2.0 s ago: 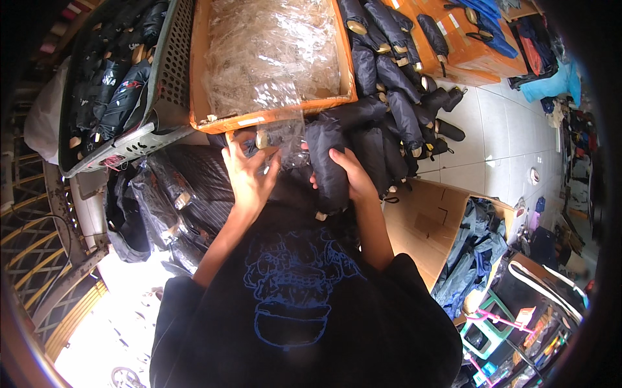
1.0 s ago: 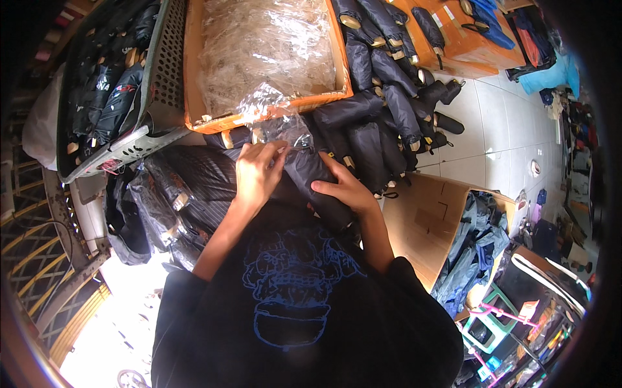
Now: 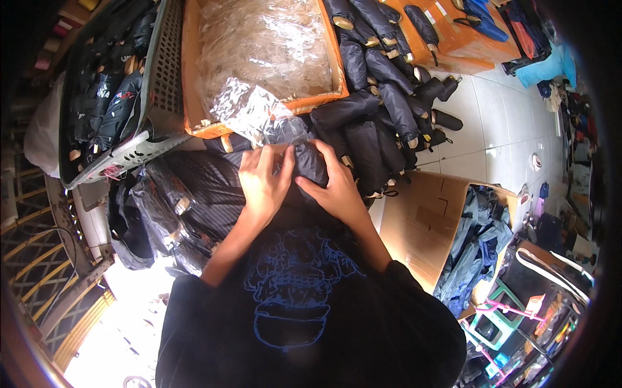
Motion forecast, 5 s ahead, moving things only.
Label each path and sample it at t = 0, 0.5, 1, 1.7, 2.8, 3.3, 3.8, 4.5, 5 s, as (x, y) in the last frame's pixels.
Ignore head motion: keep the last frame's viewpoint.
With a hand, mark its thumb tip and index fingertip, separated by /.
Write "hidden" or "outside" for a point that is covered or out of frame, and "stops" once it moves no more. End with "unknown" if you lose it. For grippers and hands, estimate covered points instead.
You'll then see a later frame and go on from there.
black folded umbrella: (311, 173) (314, 167) (292, 181) (281, 162) (311, 156) (304, 163) (305, 144) (235, 175) (174, 284)
clear plastic sleeve: (259, 116) (271, 95) (261, 114) (260, 134) (311, 153) (304, 161) (305, 144) (235, 175) (174, 284)
left hand: (290, 151)/(284, 153) (302, 152)/(297, 154) (268, 138)/(282, 131) (273, 144)/(283, 131) (322, 195)/(306, 169) (309, 203)/(297, 180) (283, 201)/(269, 169) (253, 202)/(239, 176) (188, 298)/(181, 292)
right hand: (299, 179)/(314, 141) (302, 172)/(320, 144) (285, 178)/(300, 154) (293, 198)/(298, 165) (331, 157)/(322, 112) (309, 109)/(305, 110) (308, 122)/(289, 115) (225, 154)/(220, 138) (212, 195)/(207, 192)

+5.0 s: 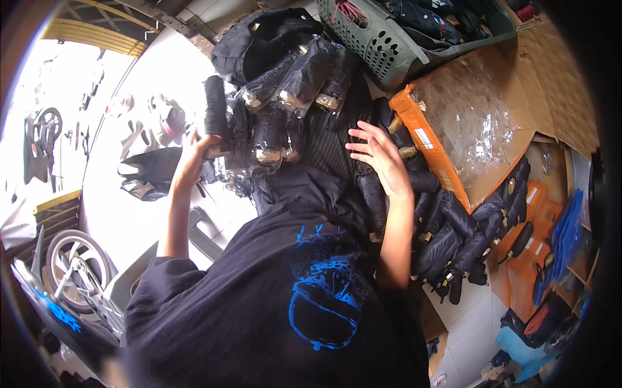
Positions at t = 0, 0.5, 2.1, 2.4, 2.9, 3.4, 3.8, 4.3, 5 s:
black folded umbrella: (216, 114) (201, 146) hidden hidden hidden hidden hidden hidden hidden
clear plastic sleeve: (216, 114) (201, 146) hidden hidden hidden hidden hidden hidden hidden
white paper label strip: hidden hidden hidden hidden (445, 143) (461, 139) (477, 165) (434, 112) (412, 87)
left hand: (210, 138)/(207, 126) (208, 158)/(194, 146) (463, 98)/(465, 92) (461, 84)/(458, 75) (442, 87)/(435, 79) (450, 105)/(449, 94) (464, 145)/(465, 141) (410, 94)/(421, 87) (374, 66)/(384, 57)
right hand: (374, 137)/(362, 125) (385, 151)/(374, 141) (447, 175)/(441, 184) (443, 164)/(440, 160) (440, 150)/(444, 143) (459, 142)/(460, 137) (483, 172)/(487, 173) (460, 133)/(463, 137) (448, 110)/(441, 99)

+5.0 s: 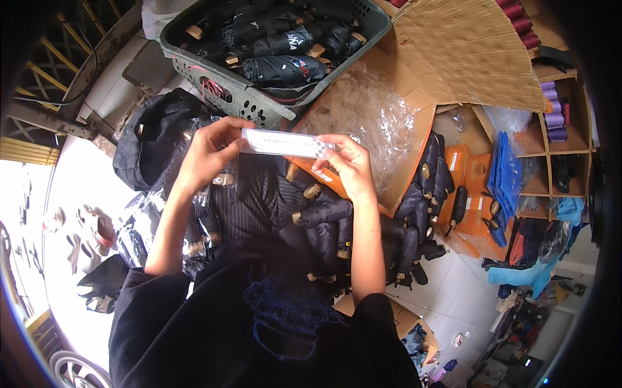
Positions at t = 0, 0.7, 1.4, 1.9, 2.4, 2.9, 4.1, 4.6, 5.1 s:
white paper label strip: (286, 145) (288, 150) (288, 162) (290, 165) (205, 112) hidden hidden hidden hidden
black folded umbrella: (324, 212) (324, 212) (324, 212) (324, 212) (324, 212) (324, 212) (320, 211) (316, 225) (321, 240)
left hand: (244, 142)/(251, 127) (267, 164)/(264, 162) (263, 146)/(267, 134) (259, 152)/(266, 143) (174, 131)/(179, 122) (88, 173)/(88, 169) (303, 229)/(314, 203) (321, 218)/(318, 212) (313, 220)/(325, 204)
right hand: (327, 149)/(318, 140) (324, 141)/(324, 127) (315, 186)/(316, 178) (324, 180)/(324, 173) (328, 169)/(322, 164) (346, 173)/(340, 170) (361, 159)/(360, 154) (315, 235)/(329, 210) (317, 238)/(328, 210)

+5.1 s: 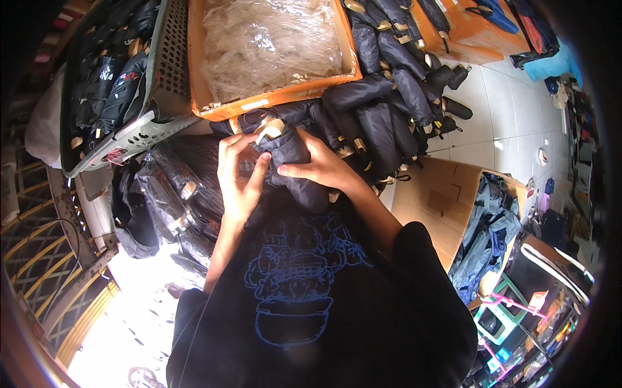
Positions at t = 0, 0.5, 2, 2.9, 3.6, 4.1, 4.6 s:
black folded umbrella: (294, 167) (286, 158) (290, 175) (277, 179) (260, 191) (261, 203) (262, 212)
left hand: (267, 157)/(258, 136) (265, 150)/(259, 144) (278, 184)/(277, 175) (271, 188)/(269, 180) (244, 197)/(247, 192) (256, 221)/(250, 212) (258, 231)/(251, 226)
right hand: (278, 173)/(276, 133) (272, 176)/(282, 127) (275, 199)/(285, 142) (269, 203)/(276, 147) (265, 217)/(257, 174) (269, 226)/(257, 194) (273, 231)/(260, 200)

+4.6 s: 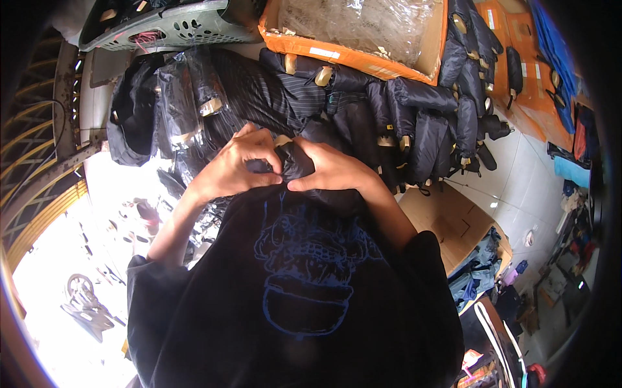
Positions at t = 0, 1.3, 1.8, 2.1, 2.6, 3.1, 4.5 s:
black folded umbrella: (295, 163) (314, 145) (315, 145) (312, 142) (290, 141) (281, 157) (335, 117)
left hand: (275, 181)/(272, 172) (306, 150)/(297, 142) (306, 151)/(296, 145) (303, 143)/(294, 133) (274, 136)/(263, 133) (259, 139)/(248, 139) (308, 123)/(315, 121)
right hand: (291, 187)/(286, 148) (304, 164)/(325, 128) (308, 162)/(328, 128) (305, 158)/(325, 121) (281, 155)/(289, 114) (267, 165)/(279, 130) (355, 102)/(349, 80)

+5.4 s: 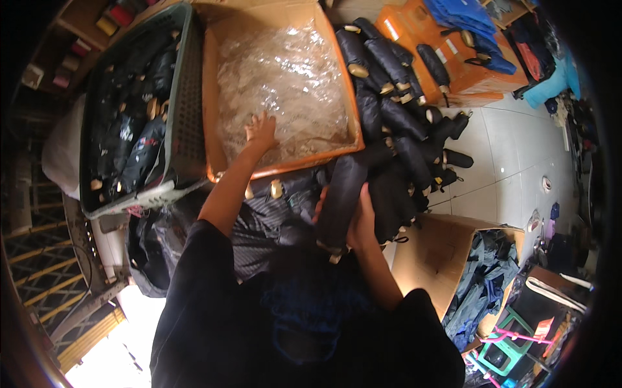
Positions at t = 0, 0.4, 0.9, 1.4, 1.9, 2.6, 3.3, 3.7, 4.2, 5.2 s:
black folded umbrella: (341, 202) (355, 205) (356, 187) (338, 212) (345, 204) (347, 194) (343, 203) (343, 201) (341, 185) (331, 224)
clear plastic sleeve: hidden (288, 116) (299, 167) (281, 171) (284, 229) (298, 226) (298, 191) (295, 163) (300, 160) (314, 167)
left hand: (276, 134)/(272, 122) (272, 114)/(273, 109) (262, 176)/(262, 179) (239, 162)/(241, 158) (291, 184)/(292, 188) (277, 156)/(286, 161) (273, 136)/(282, 133) (277, 159)/(280, 170) (295, 212)/(292, 192) (312, 202)/(312, 198)
right hand: (370, 182)/(327, 188) (378, 192)/(338, 180) (371, 172)/(337, 166) (353, 204)/(320, 179) (348, 214)/(317, 188) (361, 195)/(316, 176) (353, 205)/(315, 189) (354, 191)/(316, 182) (342, 164)/(313, 167) (324, 243)/(332, 203)

